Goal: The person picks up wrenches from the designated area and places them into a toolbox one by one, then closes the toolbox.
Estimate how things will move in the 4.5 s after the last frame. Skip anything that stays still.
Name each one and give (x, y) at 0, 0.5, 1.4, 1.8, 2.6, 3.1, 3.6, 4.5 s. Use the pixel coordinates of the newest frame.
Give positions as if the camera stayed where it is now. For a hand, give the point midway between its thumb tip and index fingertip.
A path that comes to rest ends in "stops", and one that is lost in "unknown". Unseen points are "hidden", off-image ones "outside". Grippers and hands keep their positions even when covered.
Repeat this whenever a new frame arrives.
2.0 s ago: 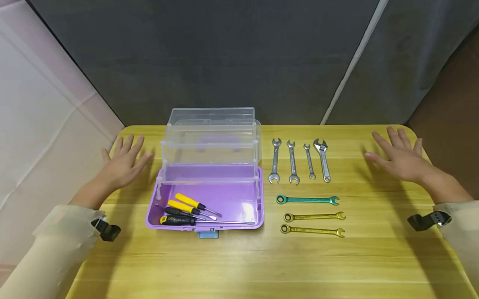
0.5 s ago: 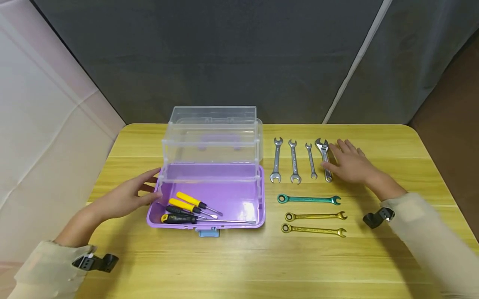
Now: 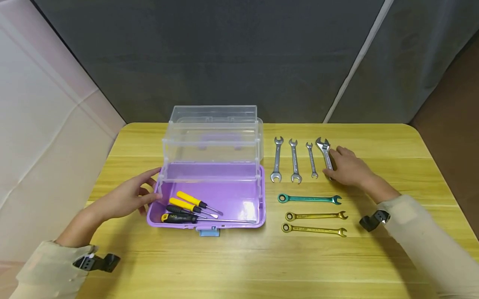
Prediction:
silver adjustable wrench: (328, 159) (331, 154) (332, 149) (332, 149) (332, 148) (334, 143) (334, 125) (301, 101)
right hand: (316, 160) (325, 162) (325, 156) (322, 153) (323, 152) (325, 145) (322, 128) (291, 106)

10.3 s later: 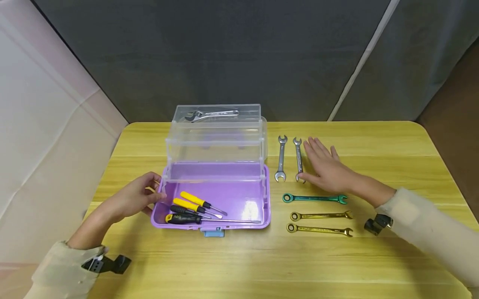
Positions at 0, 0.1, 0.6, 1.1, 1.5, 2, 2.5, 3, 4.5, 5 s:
small silver open-end wrench: hidden hidden (316, 159) (322, 155) (323, 153) (322, 154) (324, 152) (328, 149) (318, 120) (300, 110)
right hand: (291, 157) (294, 159) (304, 163) (318, 163) (321, 164) (321, 165) (320, 159) (319, 151) (311, 121) (293, 112)

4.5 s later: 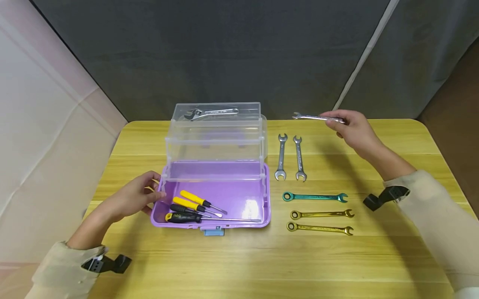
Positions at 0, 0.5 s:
small silver open-end wrench: (319, 118) (300, 108)
right hand: (311, 119) (293, 110)

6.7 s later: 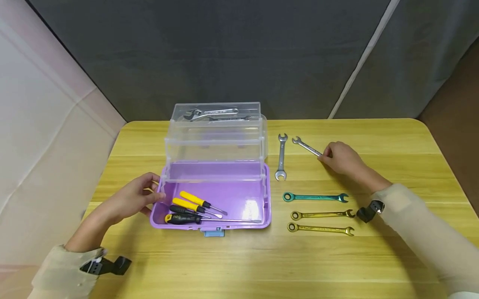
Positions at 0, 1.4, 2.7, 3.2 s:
medium silver open-end wrench: (311, 149) (320, 141) (315, 117) (295, 115)
right hand: (312, 159) (312, 144) (308, 119) (289, 118)

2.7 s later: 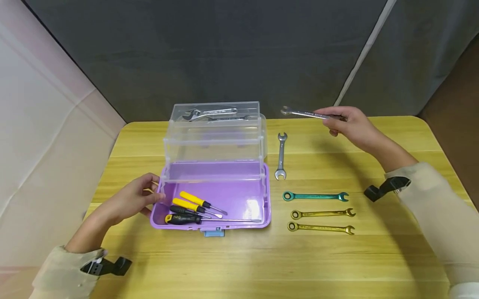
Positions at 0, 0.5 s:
medium silver open-end wrench: (314, 115) (294, 114)
right hand: (307, 118) (288, 117)

